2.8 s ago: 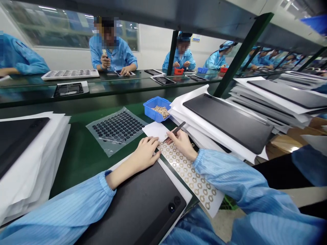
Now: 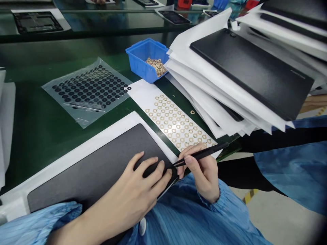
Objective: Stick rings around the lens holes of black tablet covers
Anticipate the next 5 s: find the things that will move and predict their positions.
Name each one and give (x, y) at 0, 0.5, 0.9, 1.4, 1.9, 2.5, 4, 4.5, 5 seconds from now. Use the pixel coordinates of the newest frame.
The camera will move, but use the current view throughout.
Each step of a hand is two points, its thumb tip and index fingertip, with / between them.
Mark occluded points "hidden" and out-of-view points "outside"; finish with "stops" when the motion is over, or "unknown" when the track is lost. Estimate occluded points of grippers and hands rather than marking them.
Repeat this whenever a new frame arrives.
black tweezers: (200, 154) (203, 162) (229, 85) (163, 35) (96, 100) (99, 101) (103, 93) (173, 158) (176, 159)
left hand: (162, 191)/(171, 173) (158, 188)/(167, 175) (157, 190)/(171, 176) (158, 195)/(173, 177) (84, 126)/(89, 128) (91, 111)/(97, 117) (96, 116)/(93, 128) (139, 168)/(134, 172) (147, 175)/(146, 182)
right hand: (187, 157)/(184, 161) (184, 164)/(184, 168) (195, 93)/(196, 105) (154, 35)/(154, 32) (95, 110)/(102, 107) (93, 109)/(97, 112) (96, 103)/(104, 109) (167, 174)/(173, 177) (173, 172)/(176, 175)

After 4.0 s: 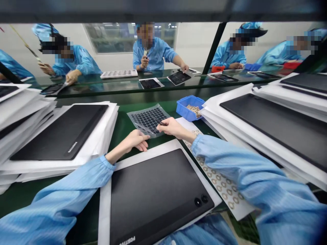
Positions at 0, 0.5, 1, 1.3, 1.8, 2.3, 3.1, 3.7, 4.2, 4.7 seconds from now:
black tweezers: (163, 124) (210, 183) (213, 187) (211, 187) (222, 184) (249, 205) (251, 211) (211, 134) (147, 126) (198, 153)
left hand: (153, 136)/(148, 143) (182, 179)/(176, 183) (185, 191)/(184, 198) (186, 190)/(184, 197) (191, 195)/(195, 197) (187, 197)/(205, 198) (189, 198)/(202, 199) (192, 202)/(199, 199) (191, 204)/(193, 200) (156, 150)/(152, 153)
right hand: (158, 129)/(161, 133) (205, 196)/(210, 201) (209, 199)/(212, 203) (208, 198)/(213, 204) (213, 187)/(217, 201) (228, 197)/(226, 198) (223, 200)/(224, 201) (190, 141)/(194, 146) (140, 134)/(145, 136) (190, 156)/(194, 161)

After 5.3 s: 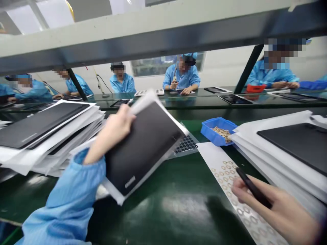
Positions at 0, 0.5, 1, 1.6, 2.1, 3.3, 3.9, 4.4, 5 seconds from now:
black tweezers: hidden hidden hidden hidden hidden outside outside outside (287, 234)
black tablet cover with white liner: (141, 146) (147, 141) (158, 132) stops
stack of black tablet covers with white liners: (301, 146) (301, 146) (301, 146) outside hidden outside hidden hidden (160, 209)

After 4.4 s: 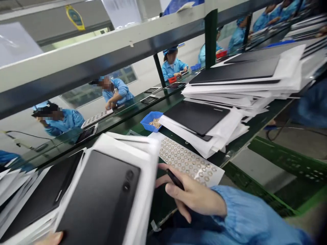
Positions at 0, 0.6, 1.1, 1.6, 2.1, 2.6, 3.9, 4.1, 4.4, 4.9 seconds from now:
black tweezers: (175, 180) (185, 163) (158, 136) (161, 139) (168, 171) (172, 174) stops
right hand: (167, 184)/(159, 172) (176, 169)/(183, 173) (153, 134)/(158, 142) (154, 139)/(160, 141) (163, 167)/(166, 177) (166, 173)/(168, 181) (167, 175)/(167, 181) (169, 176)/(166, 180) (167, 179)/(164, 179) (166, 175)/(165, 180)

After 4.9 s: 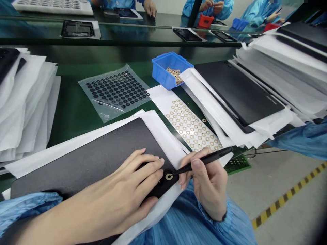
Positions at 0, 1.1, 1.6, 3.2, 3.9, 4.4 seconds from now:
black tweezers: (202, 161) (209, 167) (214, 168) (179, 36) (121, 97) (125, 92)
clear sheet of black rings: (114, 91) (114, 91) (114, 91) (114, 91) (113, 86) (117, 83)
left hand: (159, 195)/(167, 174) (161, 195)/(175, 177) (161, 194)/(176, 177) (98, 106)/(95, 112) (105, 105)/(105, 115) unknown
right hand: (195, 158)/(189, 163) (192, 166)/(191, 168) (202, 166)/(201, 165) (168, 43)/(168, 46) (114, 102)/(120, 107) (115, 93)/(122, 97)

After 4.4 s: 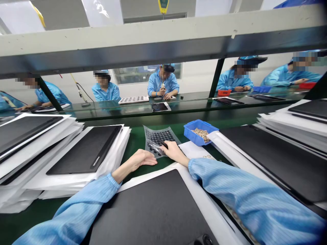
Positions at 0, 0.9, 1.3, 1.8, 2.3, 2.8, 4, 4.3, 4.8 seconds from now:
black tweezers: (165, 146) (161, 149) (161, 150) (160, 151) (166, 144) (220, 213) (237, 210) (251, 237) (248, 231)
black lens ring: hidden hidden hidden hidden hidden (210, 240) outside (212, 242) (211, 242)
right hand: (159, 146)/(163, 149) (163, 151)/(158, 150) (156, 152)/(157, 153) (158, 154)/(160, 155) (162, 149)/(164, 153) (210, 228)/(215, 237) (221, 218)/(222, 238) outside/(228, 242) (224, 240)/(226, 236)

